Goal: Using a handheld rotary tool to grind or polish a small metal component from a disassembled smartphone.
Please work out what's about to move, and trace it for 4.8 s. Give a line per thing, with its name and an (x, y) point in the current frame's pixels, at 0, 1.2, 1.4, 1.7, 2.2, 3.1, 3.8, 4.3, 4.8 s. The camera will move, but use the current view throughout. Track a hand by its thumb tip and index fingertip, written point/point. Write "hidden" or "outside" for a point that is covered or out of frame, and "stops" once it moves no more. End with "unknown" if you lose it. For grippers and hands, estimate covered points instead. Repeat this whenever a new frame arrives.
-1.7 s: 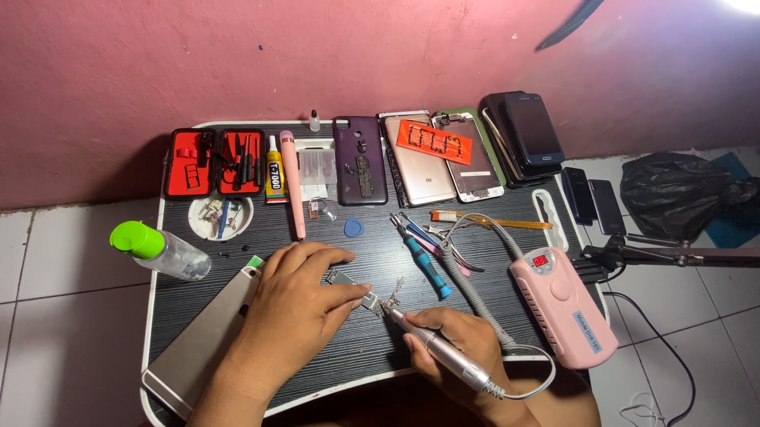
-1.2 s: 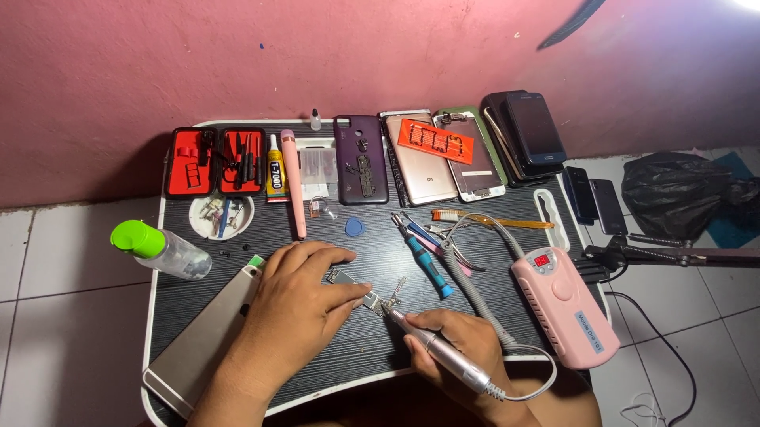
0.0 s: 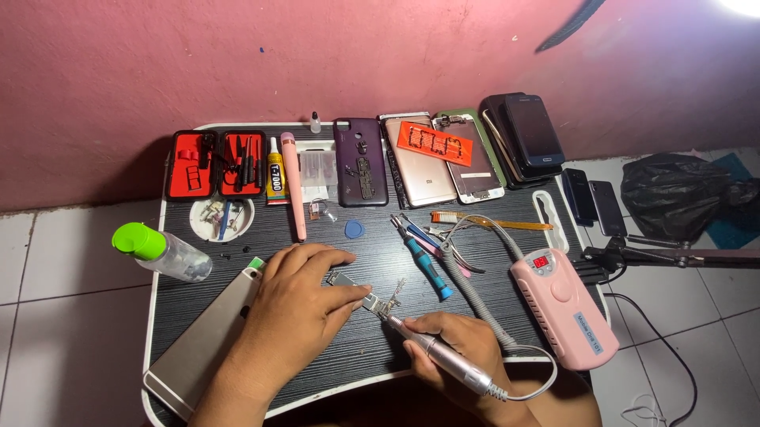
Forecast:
right hand: (405, 345)/(411, 328) (406, 340)/(412, 324) (404, 339)/(410, 321) (406, 337)/(411, 320) (405, 337)/(409, 321) (406, 343)/(409, 326) (404, 343)/(408, 326) (403, 344)/(409, 329) (425, 338)/(411, 315)

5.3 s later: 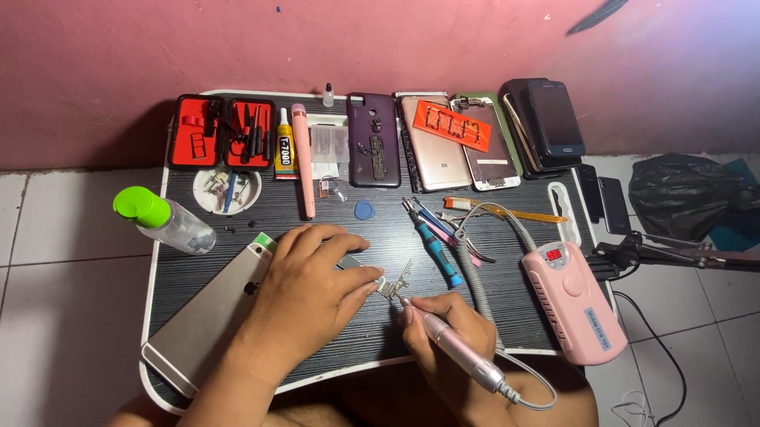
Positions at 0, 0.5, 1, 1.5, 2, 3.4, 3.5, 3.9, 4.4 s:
pink metallic rotary tool handpiece: (455, 345) (468, 299) (464, 294) (458, 297) stops
right hand: (407, 312)/(416, 308) (417, 288)/(422, 299) (412, 289)/(417, 294) (407, 291)/(411, 298) (406, 290)/(406, 298) stops

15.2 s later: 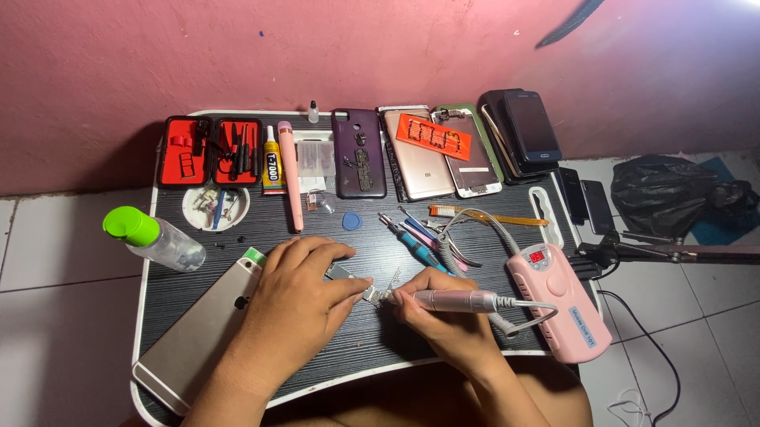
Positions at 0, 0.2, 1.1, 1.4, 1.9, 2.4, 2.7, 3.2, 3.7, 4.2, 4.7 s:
pink metallic rotary tool handpiece: (446, 301) (446, 300) (454, 333) (455, 317) stops
right hand: (397, 296)/(402, 306) (397, 297)/(400, 304) (410, 324)/(406, 312) (410, 314)/(408, 310) stops

